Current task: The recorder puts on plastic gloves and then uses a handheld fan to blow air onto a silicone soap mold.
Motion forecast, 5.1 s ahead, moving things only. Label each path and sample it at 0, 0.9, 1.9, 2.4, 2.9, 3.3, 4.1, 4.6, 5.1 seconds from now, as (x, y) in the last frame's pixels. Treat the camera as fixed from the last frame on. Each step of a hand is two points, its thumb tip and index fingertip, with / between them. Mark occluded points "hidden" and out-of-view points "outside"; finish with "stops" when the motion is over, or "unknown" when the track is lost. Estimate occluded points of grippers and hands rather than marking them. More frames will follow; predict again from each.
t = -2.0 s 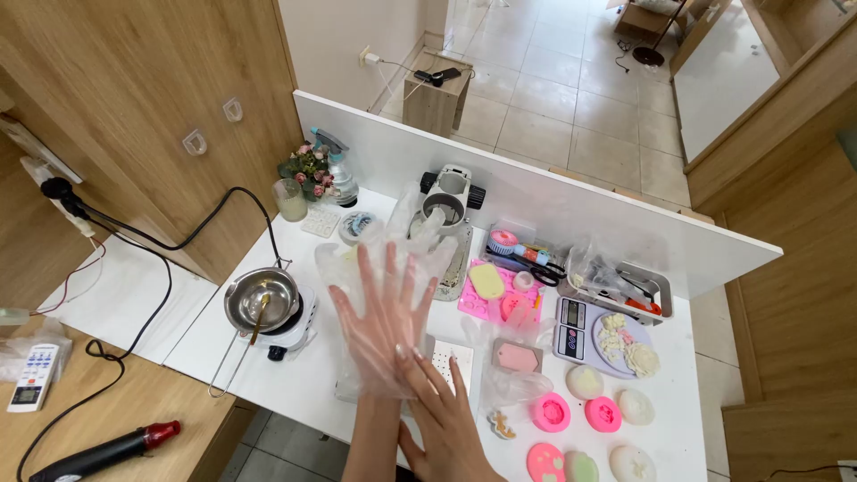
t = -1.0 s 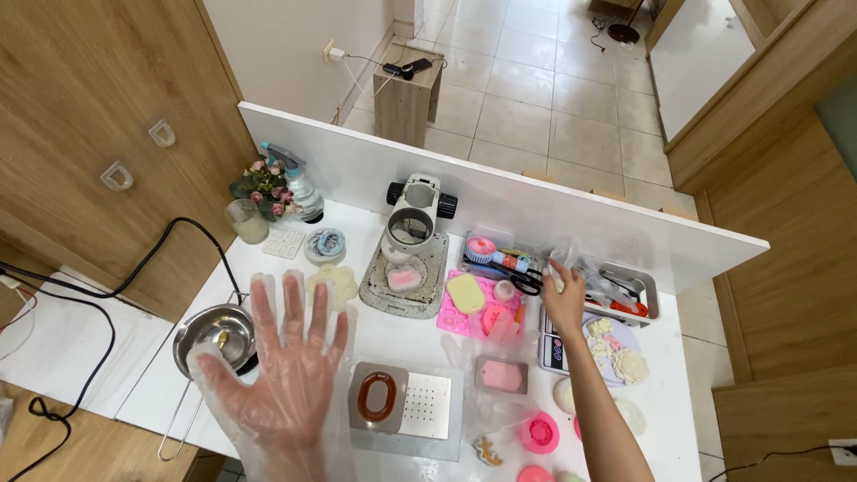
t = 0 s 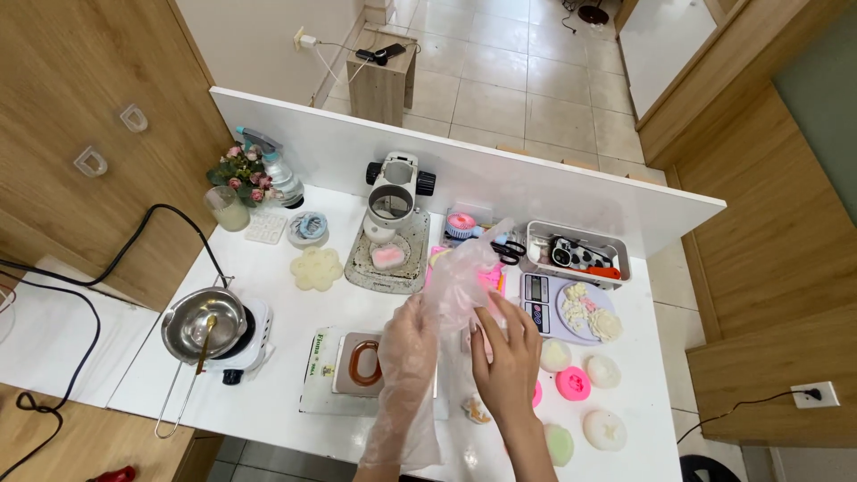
left hand: (430, 304)/(422, 296) (499, 386)/(501, 368) (534, 434)/(535, 428) (546, 463)/(545, 455) outside (278, 452)/(279, 445) (203, 400)/(230, 394) (217, 388)/(242, 392) (291, 402)/(306, 405)
right hand: (476, 333)/(479, 313) (581, 322)/(555, 283) (601, 335)/(561, 282) (637, 323)/(587, 279) (607, 315)/(600, 313) (607, 327)/(600, 341) (566, 316)/(556, 332) (522, 303)/(507, 313) (469, 328)/(460, 335)

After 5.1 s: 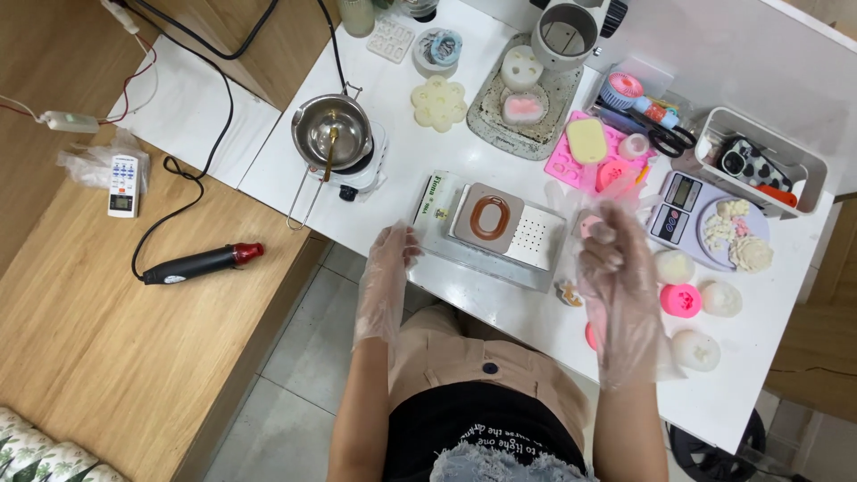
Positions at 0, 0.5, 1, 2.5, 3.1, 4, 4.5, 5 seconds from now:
black-handled scissors: (657, 131) (657, 131) (657, 131) hidden (676, 107) (696, 119) stops
left hand: (400, 225)/(413, 233) (432, 222)/(439, 221) (407, 207)/(414, 211) (408, 179)/(412, 188) (410, 180)/(414, 189) (520, 176)/(589, 169) (545, 190)/(616, 203) (534, 221)/(598, 225)
right hand: (620, 208)/(606, 212) (608, 238)/(597, 235) (724, 180)/(725, 169) (638, 100)/(647, 81) (686, 115)/(703, 96) (628, 201)/(617, 200) (664, 202)/(646, 197) (671, 215)/(651, 215)

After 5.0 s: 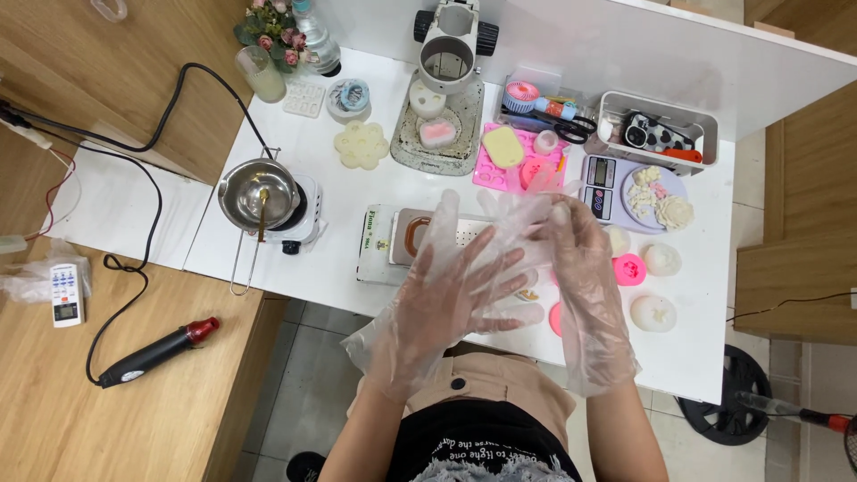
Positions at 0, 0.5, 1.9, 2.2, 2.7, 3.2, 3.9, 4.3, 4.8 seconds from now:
pair of clear plastic gloves: hidden hidden (555, 158) (555, 151) (549, 150) (537, 160) (611, 152) (586, 108) (708, 166)
left hand: (431, 247)/(498, 235) (411, 234)/(463, 212) (520, 200)/(518, 197) (518, 192)/(518, 184) (512, 188)/(511, 179) (476, 146)/(476, 146) (568, 267)/(591, 205) (532, 182)/(559, 131) (629, 199)/(653, 197)
right hand: (557, 211)/(544, 215) (583, 206)/(565, 213) (690, 228)/(596, 179) (670, 232)/(578, 189) (640, 236)/(546, 205) (629, 239)/(550, 205) (630, 186)/(631, 160) (541, 220)/(538, 198) (692, 184)/(683, 179)

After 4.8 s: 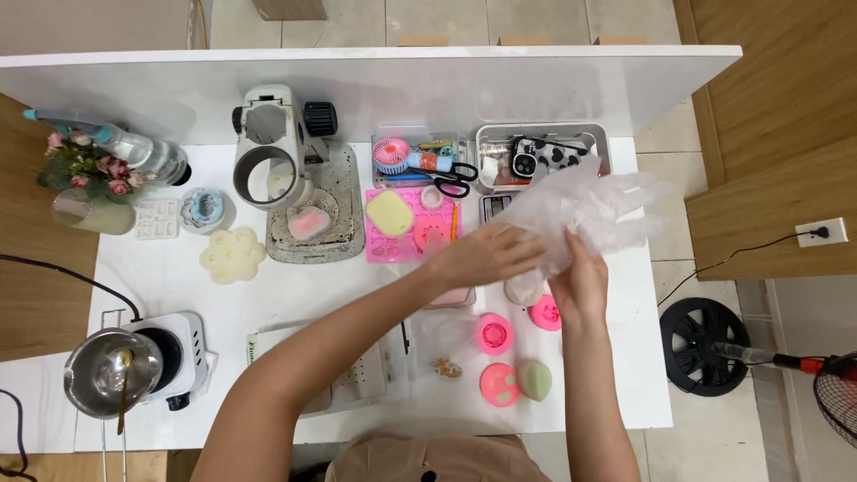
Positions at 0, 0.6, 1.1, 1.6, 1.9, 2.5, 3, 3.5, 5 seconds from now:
black-handled scissors: (442, 177) (442, 177) (442, 177) (447, 174) (451, 172) (569, 161) (530, 164) stops
pink and blue handheld fan: (406, 157) (416, 155) (413, 159) (393, 142) (391, 137) (382, 157) (389, 169) (414, 165) (414, 165)
pair of clear plastic gloves: (578, 217) (558, 151) (549, 159) stops
gray rectangular mold with pink soap: (453, 295) (453, 295) (453, 295) (453, 295) (453, 295) (453, 295) (453, 295) (443, 291) (467, 280)
left hand: (512, 263)/(535, 257) (436, 170)/(448, 149) (427, 173)/(439, 160) (405, 152)/(415, 117) (404, 146)/(411, 108) (403, 158)/(407, 125) (410, 176)/(419, 153) (424, 200)/(424, 182) (320, 268)/(293, 253)
right hand: (573, 231)/(566, 221) (555, 158)/(561, 153) (550, 197)/(566, 183) (463, 184)/(464, 174) (469, 184)/(468, 170) (593, 174)/(587, 150) (533, 212)/(528, 203) (466, 302)/(446, 270) (484, 304)/(467, 261)

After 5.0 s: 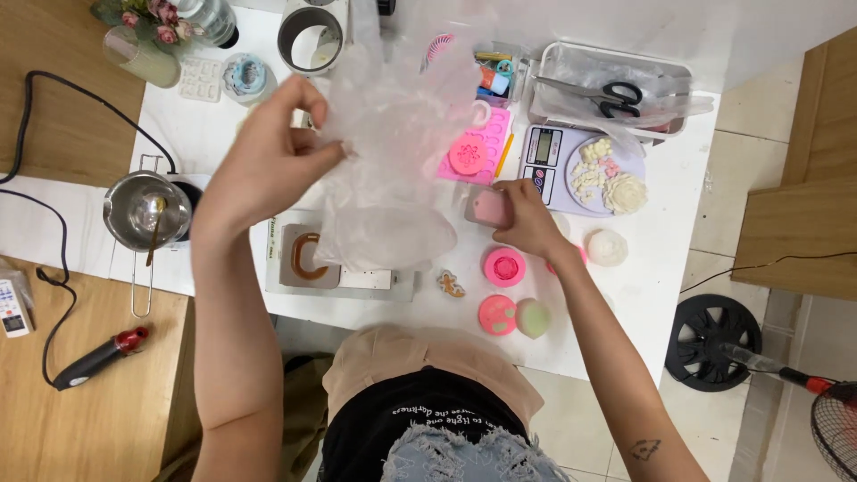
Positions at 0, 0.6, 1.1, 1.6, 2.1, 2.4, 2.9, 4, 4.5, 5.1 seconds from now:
gray rectangular mold with pink soap: (490, 208) (457, 213) stops
left hand: (342, 150)/(316, 127) (271, 108)/(212, 80) (159, 166)/outside (140, 222)/(67, 140) (189, 137)/(139, 83) (268, 175)/(234, 121) (392, 391)/(424, 426) outside (274, 447)/(287, 387) (113, 262)/(43, 194)
right hand: (500, 235)/(495, 187) (474, 178)/(456, 159) (272, 170)/(287, 124) (212, 199)/(208, 175) (221, 219)/(193, 186) (307, 189)/(313, 134) (556, 424)/(629, 370) outside/(593, 420) outside/(580, 453) (141, 340)/(209, 268)

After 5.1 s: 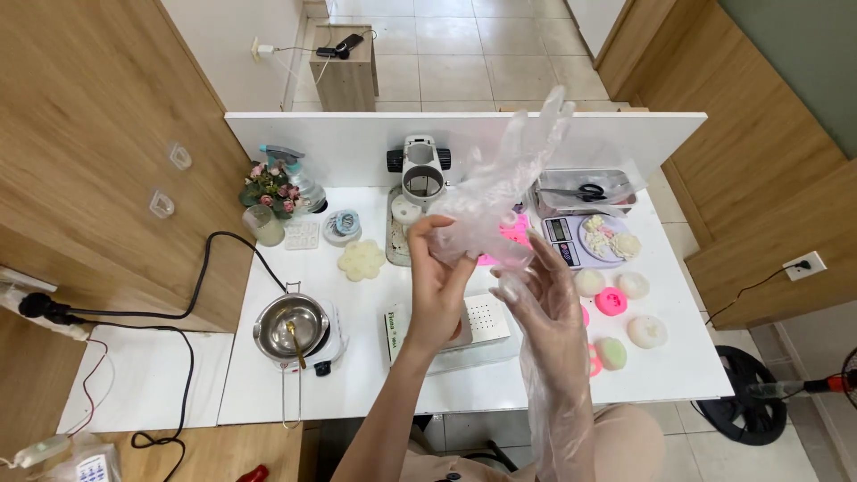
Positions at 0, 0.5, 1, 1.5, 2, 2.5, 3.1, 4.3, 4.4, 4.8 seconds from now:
left hand: (470, 256)/(445, 218) (527, 268)/(511, 224) (511, 272)/(507, 259) (482, 268)/(475, 226) (442, 242)/(461, 214) (421, 234)/(474, 209) (414, 239)/(436, 212) (252, 276)/(296, 221) (276, 270)/(319, 218) (301, 263)/(344, 224)
right hand: (505, 292)/(531, 239) (564, 265)/(568, 261) (542, 269)/(549, 258) (474, 294)/(473, 269) (449, 291)/(492, 259) (441, 304)/(473, 275) (428, 314)/(432, 298) (370, 368)/(387, 367) (370, 375)/(371, 377) (393, 386)/(391, 398)

